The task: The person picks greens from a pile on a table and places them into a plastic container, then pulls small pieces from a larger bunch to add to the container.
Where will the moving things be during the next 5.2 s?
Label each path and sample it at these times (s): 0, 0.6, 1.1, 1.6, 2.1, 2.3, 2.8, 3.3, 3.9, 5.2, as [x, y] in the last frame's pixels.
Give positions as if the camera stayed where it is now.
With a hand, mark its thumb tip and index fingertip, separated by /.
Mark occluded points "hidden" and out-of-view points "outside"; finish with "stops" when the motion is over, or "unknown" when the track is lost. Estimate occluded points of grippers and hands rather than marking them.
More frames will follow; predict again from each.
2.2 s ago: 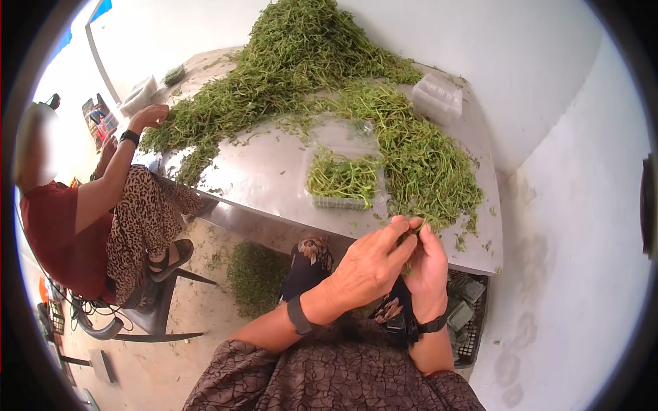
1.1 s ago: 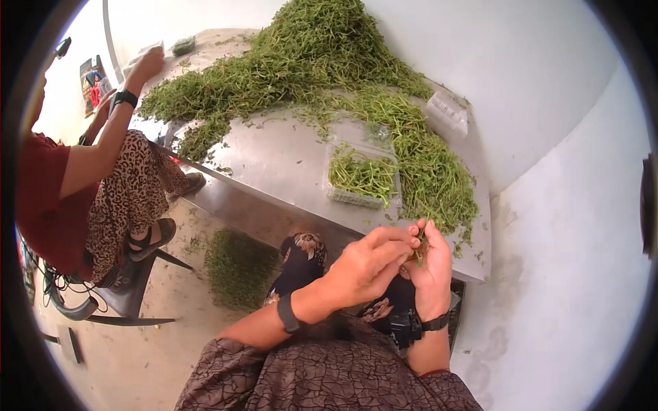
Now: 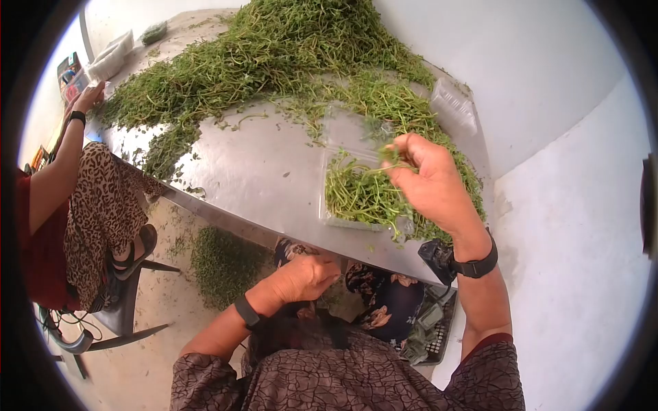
green stem sprig: [389, 164] [385, 175] [370, 179] [372, 190] hidden hidden hidden hidden hidden hidden
left hand: [331, 278]/[333, 274] [325, 282]/[322, 278] [334, 308]/[333, 301] [346, 241]/[353, 208] [373, 218]/[375, 189] [373, 215]/[373, 189] [373, 215]/[371, 190] [355, 207]/[351, 178] [353, 239]/[350, 210] [353, 233]/[345, 210]
right hand: [385, 166]/[387, 158] [387, 168]/[380, 159] [384, 175]/[380, 155] [397, 187]/[394, 167] [408, 212]/[409, 189] [408, 218]/[410, 195] [394, 205]/[400, 183] [410, 210]/[413, 185] [398, 254]/[401, 231] [394, 238]/[400, 221]

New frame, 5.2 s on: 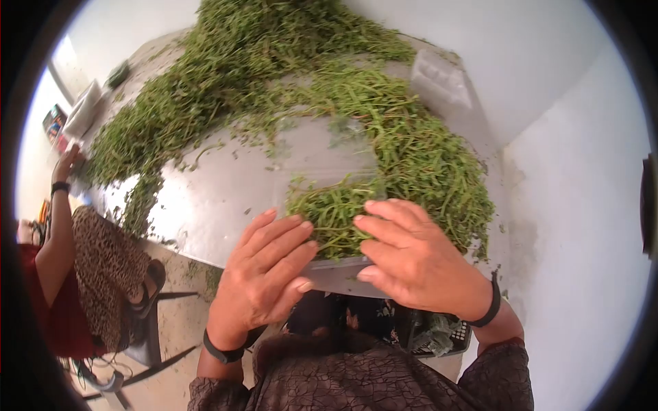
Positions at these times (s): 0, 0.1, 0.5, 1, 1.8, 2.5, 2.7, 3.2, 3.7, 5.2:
left hand: [313, 279]/[308, 247] [306, 277]/[300, 245] [248, 252]/[256, 233] [253, 233]/[258, 215] [261, 230]/[264, 216] stops
right hand: [370, 271]/[376, 250] [371, 275]/[378, 249] [460, 186]/[464, 175] [455, 178]/[467, 180] [491, 167]/[493, 170] [359, 197]/[358, 191] [323, 205]/[315, 198] [346, 201]/[334, 194] [430, 216]/[417, 211] [414, 191]/[411, 177]

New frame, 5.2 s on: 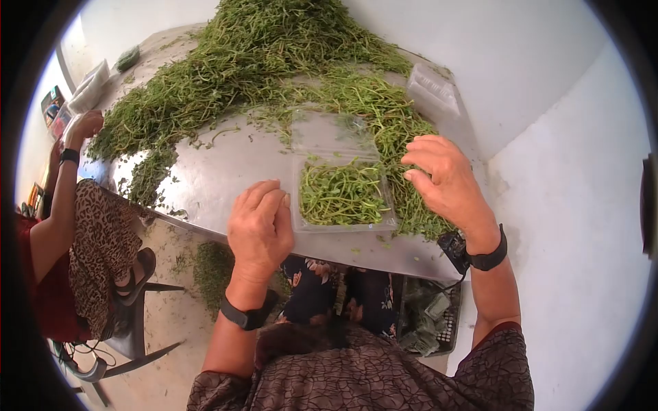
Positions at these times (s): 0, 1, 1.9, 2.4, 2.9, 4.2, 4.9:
right hand: [411, 174]/[409, 162] [408, 183]/[415, 180] [412, 156]/[413, 150] [376, 163]/[373, 158] [369, 184]/[367, 172] [430, 172]/[431, 175] [420, 166]/[422, 169]

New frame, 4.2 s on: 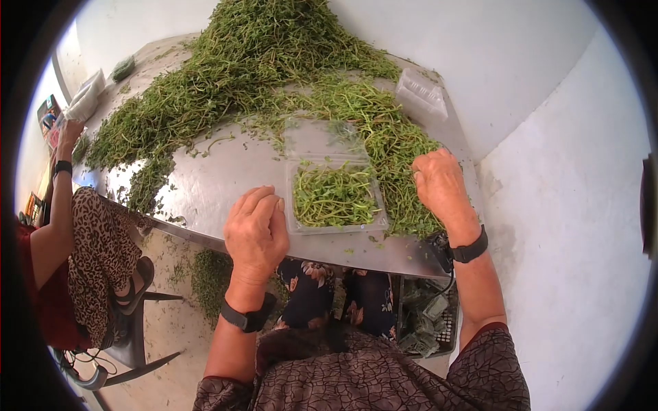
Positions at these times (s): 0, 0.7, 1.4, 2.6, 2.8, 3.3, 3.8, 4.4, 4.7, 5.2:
small piece of greens: [413, 170] [415, 167] [332, 175] hidden hidden hidden hidden hidden hidden hidden
right hand: [419, 173]/[421, 176] [409, 166]/[410, 169] [343, 174]/[341, 175] [406, 173]/[402, 166] [416, 177]/[414, 168] [403, 173]/[403, 162] [389, 179]/[395, 176] [408, 162]/[406, 164] [382, 164]/[383, 160] [370, 171]/[371, 166]

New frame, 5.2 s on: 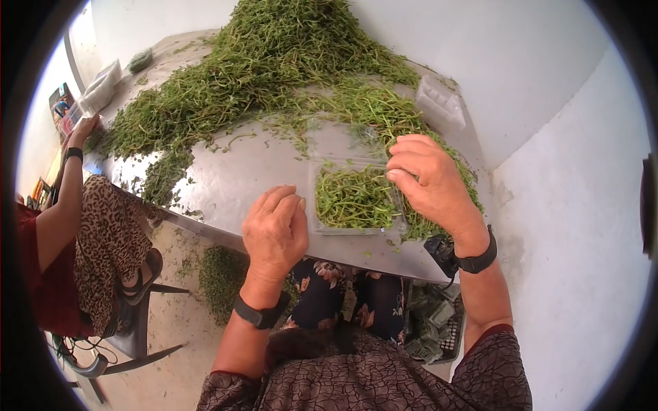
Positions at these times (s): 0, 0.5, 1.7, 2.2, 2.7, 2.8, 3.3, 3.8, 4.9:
right hand: [393, 175]/[394, 170] [428, 190]/[428, 185] [420, 183]/[421, 179] [416, 192]/[420, 190] [419, 191]/[422, 193] [419, 189]/[423, 192] [426, 181]/[430, 184] [425, 173]/[429, 176] [370, 189]/[374, 189]

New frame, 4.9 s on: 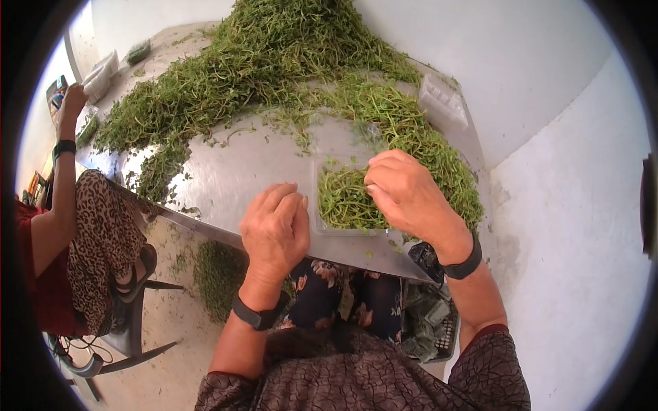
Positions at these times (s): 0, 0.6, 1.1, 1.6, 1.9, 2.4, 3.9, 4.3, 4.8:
left hand: [299, 202]/[298, 200] [299, 202]/[298, 199] [295, 201]/[298, 196] [294, 201]/[296, 194] [295, 201]/[295, 199] [297, 201]/[297, 199] [296, 198]/[295, 193] [309, 217]/[306, 183] [322, 235]/[320, 201]
right hand: [374, 188]/[379, 188] [419, 213]/[420, 202] [426, 229]/[425, 224] [420, 231]/[423, 227] [413, 231]/[422, 224] [419, 228]/[421, 225] stops

